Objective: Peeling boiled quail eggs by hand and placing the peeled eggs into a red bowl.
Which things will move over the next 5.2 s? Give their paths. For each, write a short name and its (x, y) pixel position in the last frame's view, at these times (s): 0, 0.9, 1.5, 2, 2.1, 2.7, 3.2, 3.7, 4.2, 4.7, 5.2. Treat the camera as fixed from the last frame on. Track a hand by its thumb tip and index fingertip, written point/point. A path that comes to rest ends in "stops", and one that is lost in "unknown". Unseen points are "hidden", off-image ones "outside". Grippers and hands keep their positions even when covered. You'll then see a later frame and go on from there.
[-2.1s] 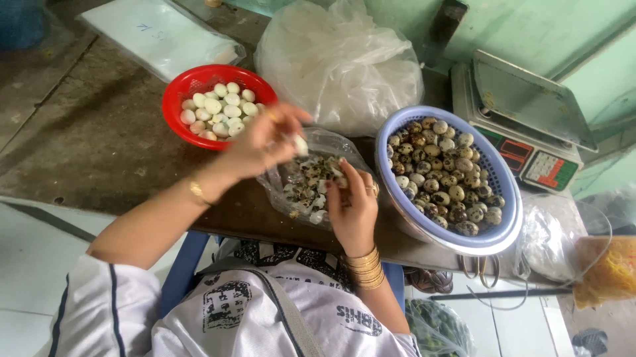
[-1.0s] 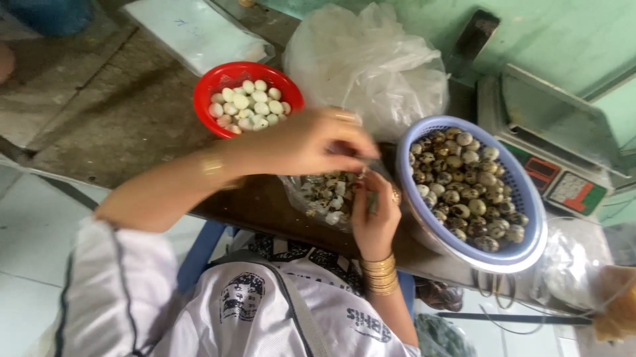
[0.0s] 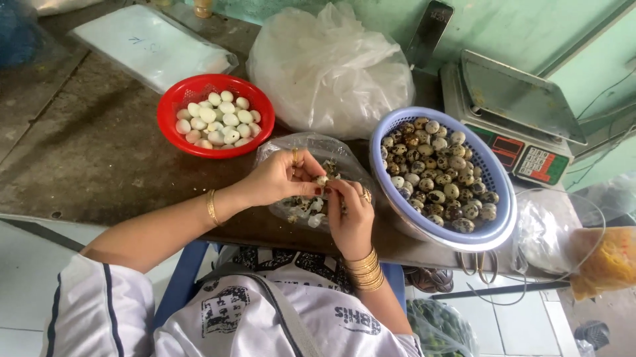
left hand: (321, 192)/(323, 175) (317, 192)/(324, 174) (317, 189)/(322, 168) (319, 196)/(313, 174) (319, 198)/(315, 175) (316, 195)/(324, 163) (317, 195)/(325, 171) (316, 188)/(320, 174) (318, 191)/(326, 176) (318, 191)/(326, 172) (313, 180)/(321, 167)
right hand: (334, 187)/(329, 182) (333, 185)/(328, 177) (337, 182)/(330, 183) (329, 186)/(325, 185) (334, 186)/(329, 187) (330, 187)/(324, 176) (338, 186)/(326, 184) (322, 187)/(321, 172) (338, 185)/(329, 180) (343, 186)/(333, 184) (349, 186)/(338, 184)

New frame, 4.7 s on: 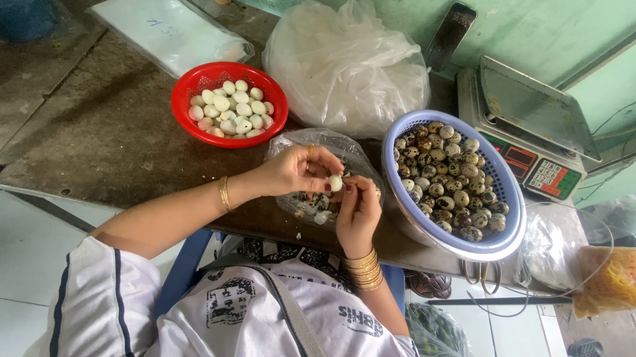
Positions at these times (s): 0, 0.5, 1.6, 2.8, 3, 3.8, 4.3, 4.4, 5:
clear plastic bag of eggshells: (321, 180) (321, 180) (321, 180) (334, 168) (324, 188) (327, 178) stops
quail egg: (335, 182) (326, 172) hidden hidden hidden hidden hidden hidden hidden
quail egg: hidden hidden hidden hidden hidden hidden hidden (254, 179) (330, 188)
left hand: (331, 188)/(340, 170) (326, 177)/(335, 165) (292, 241)/(291, 238) (332, 102)/(345, 100) (375, 155)/(395, 135) (451, 191)/(458, 182) (226, 193)/(230, 183) (254, 186)/(264, 171) (330, 199)/(337, 181)
right hand: (356, 186)/(346, 183) (362, 186)/(351, 183) (343, 190)/(340, 184) (372, 201)/(359, 197) (353, 203)/(343, 200) (332, 239)/(338, 220) (336, 214)/(334, 209) (329, 209)/(326, 203) (347, 187)/(343, 186)

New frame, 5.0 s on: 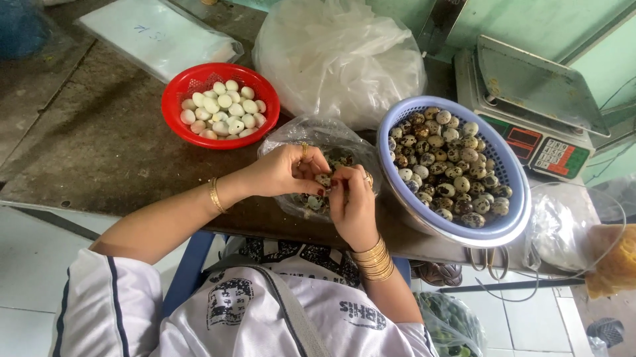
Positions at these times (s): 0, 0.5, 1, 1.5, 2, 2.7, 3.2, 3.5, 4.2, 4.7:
quail egg: (323, 180) (323, 170) (326, 170) (322, 174) (322, 164) (327, 171) (322, 167) (323, 169) stops
left hand: (324, 192)/(330, 173) (323, 184)/(327, 160) (321, 180)/(332, 162) (324, 185)/(326, 162) (321, 180)/(329, 159) (324, 183)/(332, 154) (319, 170)/(326, 157) (322, 172)/(326, 154) (323, 182)/(328, 157) (323, 182)/(331, 158)
right hand: (341, 179)/(336, 179) (338, 176)/(335, 164) (349, 173)/(341, 171) (333, 175)/(326, 167) (344, 170)/(338, 170) (348, 175)/(338, 172) (339, 169)/(334, 162) (332, 176)/(328, 160) (331, 175)/(328, 164) (340, 175)/(332, 173)

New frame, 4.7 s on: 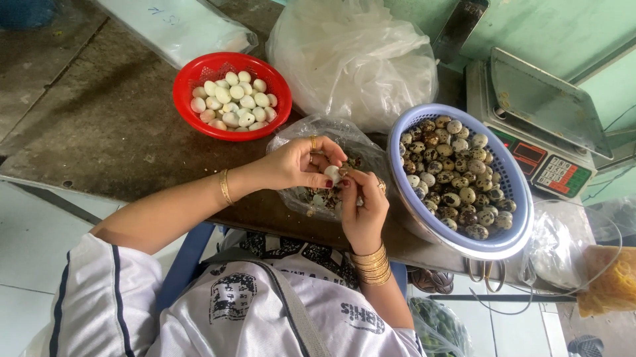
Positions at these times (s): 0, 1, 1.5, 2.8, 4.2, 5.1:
quail egg: (333, 175) (234, 107) stops
left hand: (334, 185)/(344, 161) (376, 142)/(384, 126) (481, 225)/(484, 214) (332, 196)/(336, 176) (329, 186)/(342, 174) (330, 190)/(335, 175)
right hand: (352, 179)/(344, 176) (329, 182)/(333, 176) (333, 183)/(346, 170) (347, 185)/(339, 180) (359, 182)/(357, 183) (354, 181)/(348, 182)

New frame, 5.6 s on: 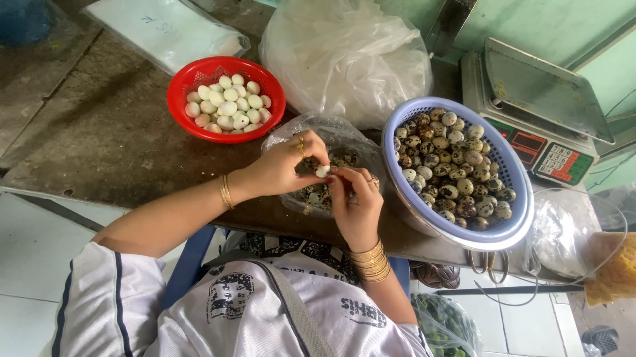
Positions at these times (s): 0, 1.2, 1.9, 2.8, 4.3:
quail egg: (323, 171) (323, 180) (322, 170) (324, 181) (316, 147)
left hand: (325, 179)/(326, 163) (328, 185)/(327, 173) (326, 185)/(330, 154) (323, 193)/(343, 165) (312, 149)/(325, 130)
right hand: (336, 174)/(336, 173) (341, 178)/(338, 178) (338, 175)/(332, 167) (358, 171)/(351, 168) (358, 169)/(353, 164)

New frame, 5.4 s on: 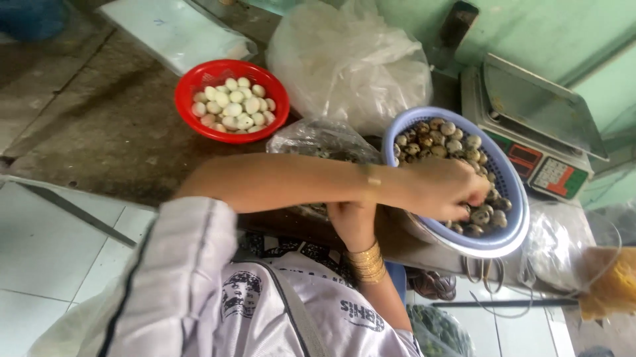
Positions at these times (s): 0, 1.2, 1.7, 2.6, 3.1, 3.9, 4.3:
left hand: (462, 214)/(468, 202) (324, 187)/(328, 167) (322, 179)/(331, 161) (327, 179)/(326, 159) (327, 186)/(324, 168) (325, 189)/(328, 165) (325, 183)/(334, 157)
right hand: (331, 178)/(337, 171) (339, 178)/(335, 174) (347, 171)/(343, 173) (344, 171)/(339, 163) (343, 175)/(336, 169) (340, 176)/(334, 166) (348, 176)/(340, 172)

